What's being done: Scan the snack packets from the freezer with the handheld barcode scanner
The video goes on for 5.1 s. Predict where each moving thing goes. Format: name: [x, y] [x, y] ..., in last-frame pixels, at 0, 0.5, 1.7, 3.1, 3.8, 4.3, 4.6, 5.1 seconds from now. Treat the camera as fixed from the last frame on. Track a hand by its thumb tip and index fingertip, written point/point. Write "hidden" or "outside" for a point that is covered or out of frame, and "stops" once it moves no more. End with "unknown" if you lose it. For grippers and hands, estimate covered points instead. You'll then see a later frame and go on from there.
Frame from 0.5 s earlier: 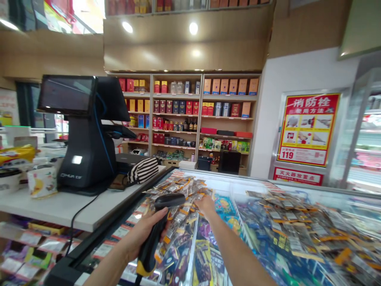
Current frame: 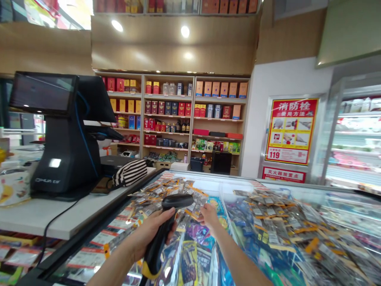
black and yellow barcode scanner: [163, 230] [174, 231] [179, 224] [175, 237] [172, 235] [172, 235] [174, 236] [176, 235]
clear snack packet with orange edge: [196, 207] [220, 204] [251, 197] hidden hidden hidden hidden hidden
clear snack packet with orange edge: hidden hidden hidden [227, 227] [223, 225] [226, 205] stops
left hand: [175, 208]/[175, 221] [185, 212]/[186, 224] [189, 210]/[189, 221] [187, 220]/[185, 229] [184, 216]/[182, 227] [184, 216]/[186, 227] [186, 217]/[186, 228] [187, 218]/[187, 230]
right hand: [201, 207]/[199, 209] [225, 208]/[226, 210] [258, 198]/[256, 199] [225, 219]/[230, 222] [225, 227]/[225, 222] [226, 208]/[225, 204] [224, 206]/[225, 203] [225, 205]/[226, 203]

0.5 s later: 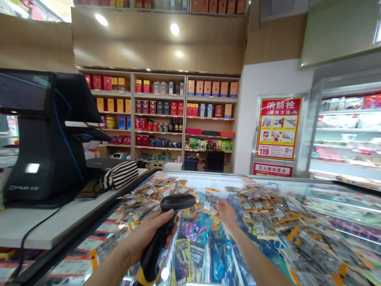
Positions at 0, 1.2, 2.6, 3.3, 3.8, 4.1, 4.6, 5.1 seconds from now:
black and yellow barcode scanner: [163, 230] [167, 223] [164, 236] [160, 234] [161, 235] [162, 235] [164, 234] [157, 218]
clear snack packet with orange edge: [211, 201] [240, 193] hidden hidden hidden hidden hidden hidden
clear snack packet with orange edge: hidden hidden [218, 223] [214, 221] [217, 201] [216, 201] [217, 200] [270, 193]
left hand: [174, 211]/[175, 222] [177, 209]/[178, 219] [175, 218]/[174, 227] [173, 215]/[171, 226] [173, 215]/[175, 225] [174, 216]/[175, 226] [175, 216]/[175, 228] [168, 203]/[169, 212]
right hand: [216, 204]/[217, 206] [246, 192]/[245, 194] [216, 215]/[221, 218] [216, 223]/[216, 218] [217, 204]/[215, 200] [215, 203]/[216, 200] [216, 202]/[217, 199] [277, 189]/[279, 189]

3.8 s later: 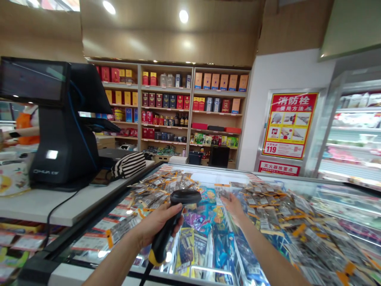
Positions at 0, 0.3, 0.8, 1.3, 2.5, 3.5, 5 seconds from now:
black and yellow barcode scanner: [170, 221] [172, 221] [174, 221] [166, 206] [185, 221] [166, 210] [179, 233]
clear snack packet with orange edge: [222, 195] [221, 194] [222, 193] [276, 190] hidden hidden hidden
left hand: [182, 204]/[183, 213] [183, 204]/[183, 214] [184, 205]/[184, 216] [177, 193]/[177, 201] [197, 208]/[196, 216] [178, 196]/[178, 206] [192, 220]/[190, 228]
right hand: [222, 197]/[221, 194] [220, 196]/[221, 193] [221, 195]/[222, 193] [284, 186]/[286, 187] [226, 187]/[225, 190] unknown

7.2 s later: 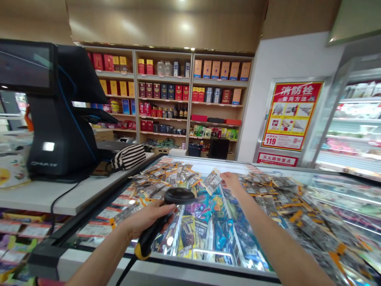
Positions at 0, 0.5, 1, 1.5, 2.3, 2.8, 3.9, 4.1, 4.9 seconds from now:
black and yellow barcode scanner: [160, 219] [182, 219] [181, 207] [213, 205] [235, 199] [234, 207] [285, 201] [316, 206] [276, 214]
clear snack packet with orange edge: [212, 182] [221, 182] hidden hidden hidden hidden hidden hidden hidden
clear snack packet with orange edge: hidden hidden hidden hidden [159, 204] [179, 183] hidden hidden hidden
left hand: [175, 205]/[173, 214] [198, 210]/[194, 219] [193, 194]/[192, 203] [221, 191]/[220, 200] [162, 204]/[155, 205] [175, 179]/[176, 181] unknown
right hand: [220, 175]/[220, 176] [230, 174]/[230, 175] unknown

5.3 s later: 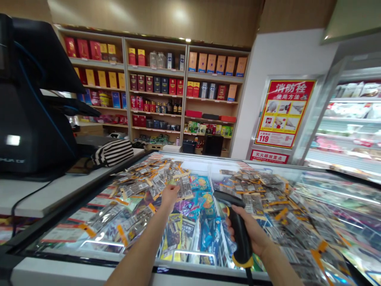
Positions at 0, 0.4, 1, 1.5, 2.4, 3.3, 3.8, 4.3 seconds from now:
black and yellow barcode scanner: [238, 226] [233, 230] [290, 216] [277, 209] [231, 211] [251, 189] [252, 191] [241, 197]
clear snack packet with orange edge: hidden hidden hidden [174, 189] [189, 183] [203, 186] [210, 188] [210, 188]
right hand: [233, 206]/[226, 210] [226, 210]/[222, 218] [283, 202]/[280, 206] [271, 197]/[269, 200] [227, 197]/[221, 201] [248, 180]/[245, 182] [249, 182]/[246, 183] [237, 185]/[233, 189]

